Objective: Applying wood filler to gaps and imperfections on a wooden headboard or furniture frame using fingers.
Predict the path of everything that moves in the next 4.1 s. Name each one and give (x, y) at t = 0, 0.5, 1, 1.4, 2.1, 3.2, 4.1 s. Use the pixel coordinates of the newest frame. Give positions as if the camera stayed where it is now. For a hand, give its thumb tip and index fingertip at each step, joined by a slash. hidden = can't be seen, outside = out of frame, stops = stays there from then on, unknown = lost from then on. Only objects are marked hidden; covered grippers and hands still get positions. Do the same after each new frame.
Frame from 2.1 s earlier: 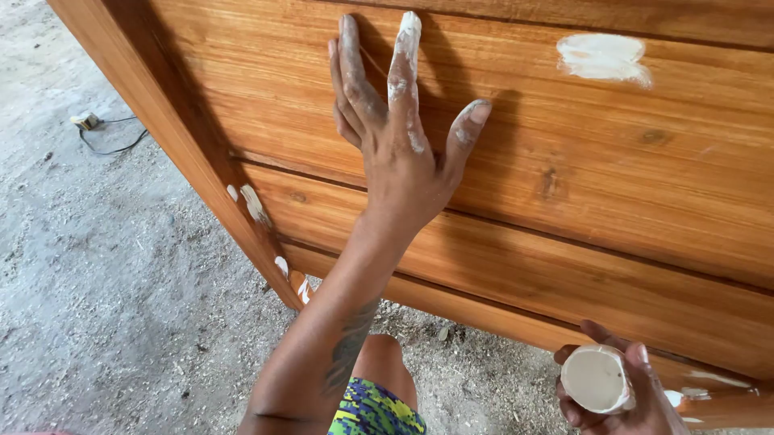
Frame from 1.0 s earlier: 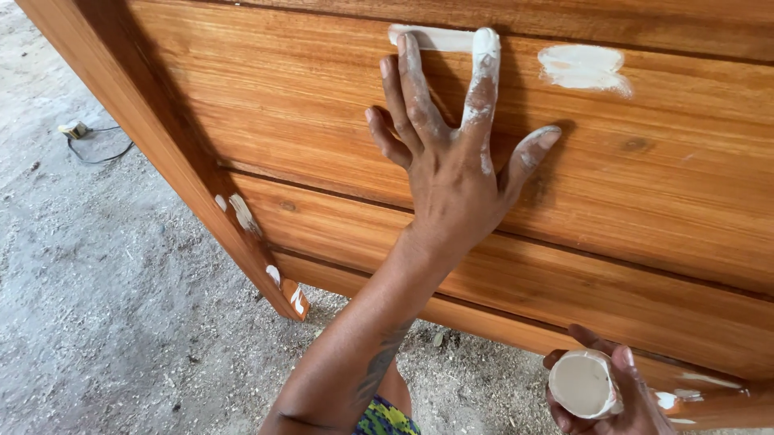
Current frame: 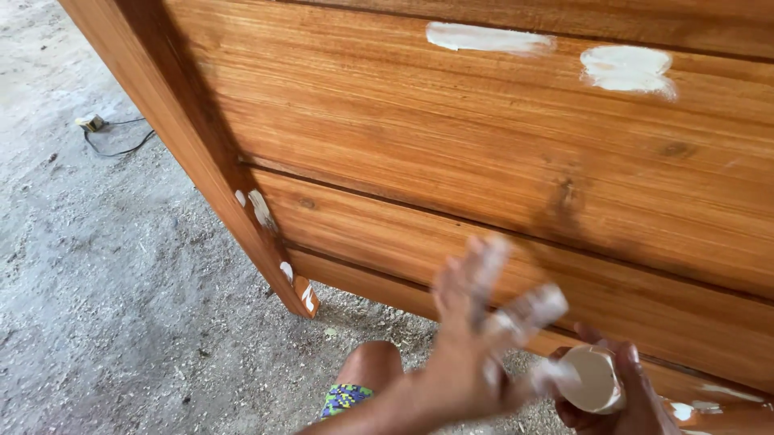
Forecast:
small cup of wood filler: (590, 379) (593, 375) (594, 382) (588, 381) (603, 366) (590, 354) (575, 375)
left hand: (566, 371)/(560, 306) (485, 116)/(421, 42) (524, 126)/(469, 56) (547, 136)/(500, 68) (569, 408)/(559, 368) (555, 401)/(565, 392) (564, 420)/(557, 336)
right hand: (632, 345)/(578, 331) (642, 349)/(585, 325) (643, 358)/(586, 332) (635, 356)/(582, 333) (641, 331)/(590, 324) (641, 311)/(617, 307) (570, 395)/(608, 348)

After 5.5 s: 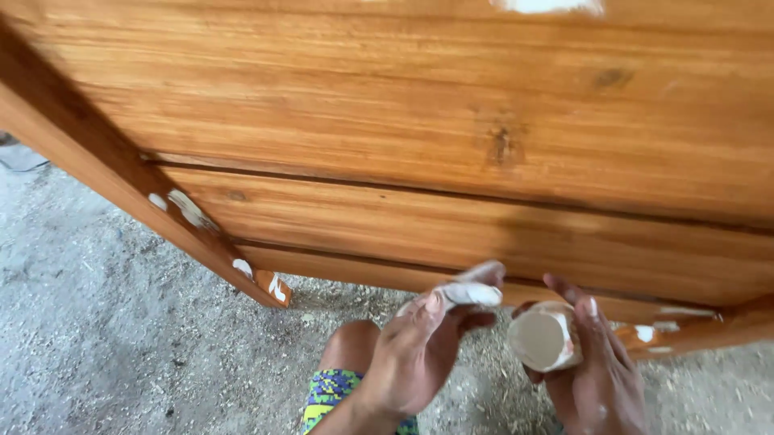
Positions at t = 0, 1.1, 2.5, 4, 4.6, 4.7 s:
small cup of wood filler: (544, 337) (563, 342) (551, 335) (492, 394) (502, 381) (507, 380)
left hand: (432, 298)/(482, 288) (494, 138)/(406, 50) (490, 151)/(432, 76) (500, 423)/(493, 411) (500, 404)/(500, 392) (489, 385)/(492, 358)
right hand: (597, 303)/(553, 284) (615, 313)/(560, 287) (596, 302)/(547, 284) (529, 367)/(511, 337) (540, 358)/(513, 334) (521, 385)/(527, 343)

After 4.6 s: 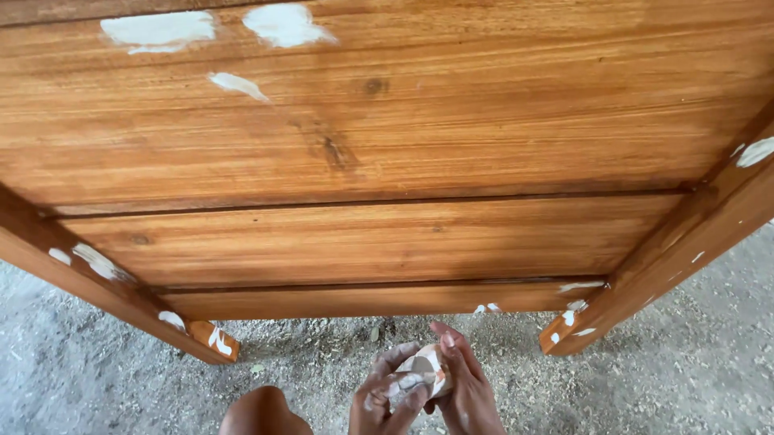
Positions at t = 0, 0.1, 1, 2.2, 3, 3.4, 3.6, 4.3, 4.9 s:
small cup of wood filler: (423, 371) (427, 369) (421, 346) (410, 345) (397, 337) (426, 345) (446, 346) (460, 343) (475, 339)
left hand: (421, 391)/(421, 381) (416, 379)/(415, 353) (429, 361)/(426, 347) (418, 353)/(412, 341) (403, 349)/(403, 333) (444, 363)/(440, 351) (454, 368)/(449, 365) (479, 372)/(434, 309) (482, 365)/(461, 323)
right hand: (454, 343)/(433, 327) (435, 369)/(439, 331) (399, 87)/(501, 20) (391, 85)/(484, 12) (522, 138)/(597, 90) (447, 308)/(420, 318) (468, 317)/(440, 326) (478, 316)/(455, 323) (500, 307)/(471, 313)

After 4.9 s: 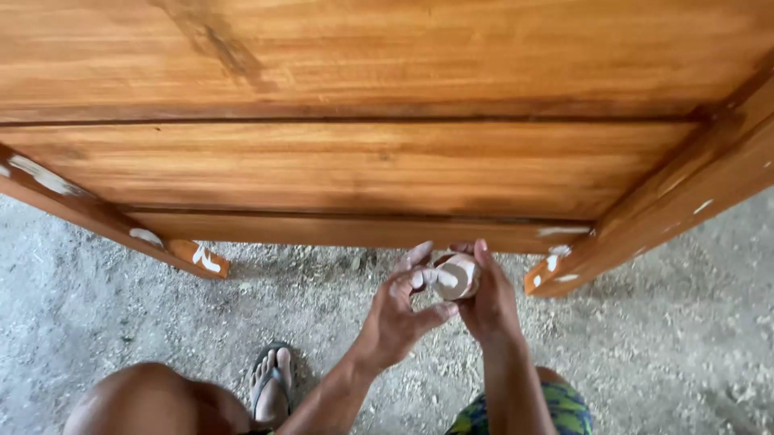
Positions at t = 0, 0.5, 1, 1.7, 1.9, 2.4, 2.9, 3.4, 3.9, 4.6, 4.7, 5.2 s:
small cup of wood filler: (455, 277) (457, 275) (457, 276) (457, 276) (455, 277) (456, 276) (445, 271) (435, 274) (444, 264) (440, 269) (441, 270) (445, 273)
left hand: (451, 307)/(435, 260) (462, 268)/(420, 197) (575, 59)/outside (567, 120)/outside (586, 47)/outside (536, 99)/outside (467, 321)/(434, 281) (461, 304)/(431, 284) (437, 272)/(448, 257) (386, 69)/outside outside outside
right hand: (486, 245)/(456, 249) (493, 243)/(458, 245) (491, 242)/(456, 245) (492, 243)/(456, 246) (487, 244)/(453, 248) (487, 245)/(452, 248) (475, 243)/(443, 247) (467, 240)/(439, 243) (476, 238)/(444, 240) (470, 238)/(435, 242) (469, 238)/(436, 242) (472, 241)/(440, 247)

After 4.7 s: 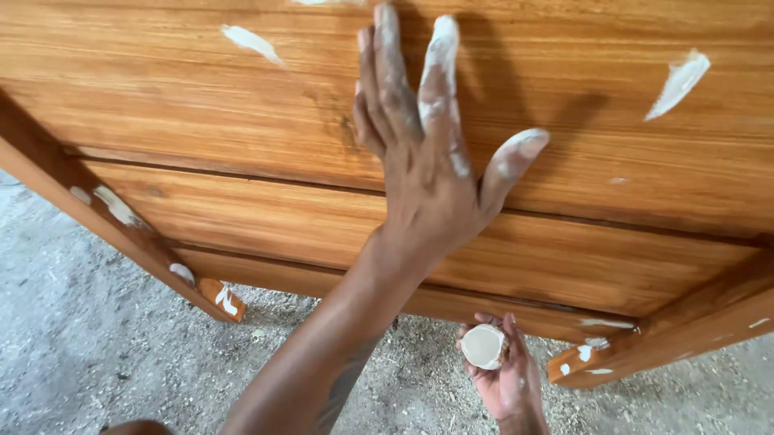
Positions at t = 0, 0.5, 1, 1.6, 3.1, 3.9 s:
left hand: (540, 142)/(443, 39) (577, 121)/(494, 24) (616, 125)/(550, 28) (573, 116)/(515, 28) (500, 375)/(467, 330) (394, 275)/(432, 228)

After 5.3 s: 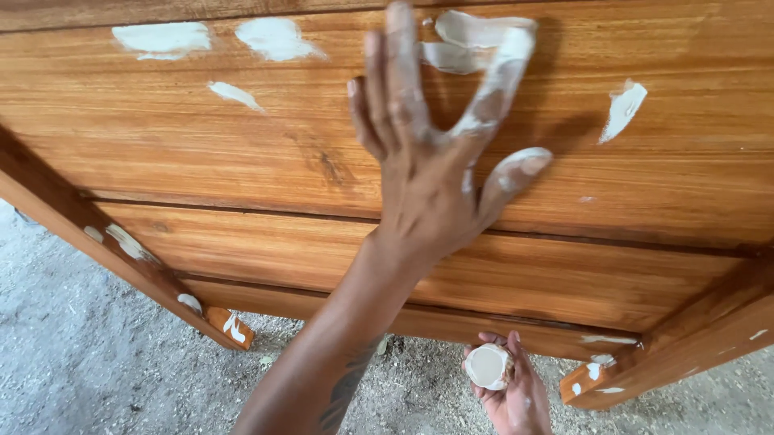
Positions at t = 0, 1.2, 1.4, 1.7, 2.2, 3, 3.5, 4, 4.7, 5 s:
small cup of wood filler: (489, 366) (477, 356) (465, 359) (464, 354) (453, 362) (446, 369) (446, 370) (439, 368) (445, 380) (450, 380)
left hand: (541, 157)/(509, 65) (477, 391)/(458, 354) (483, 406)/(460, 373) (481, 412)/(459, 389) (472, 403)/(452, 379) (459, 403)/(436, 377) (463, 407)/(436, 384) (456, 411)/(439, 379) (412, 275)/(371, 230) (425, 230)/(379, 182)
right hand: (520, 336)/(485, 338) (504, 322)/(470, 328) (486, 325)/(460, 333) (460, 347)/(466, 323) (464, 327)/(448, 335) (454, 330)/(438, 339) (452, 349)/(441, 342) (448, 328)/(432, 335) (453, 337)/(432, 351) (458, 336)/(436, 351)

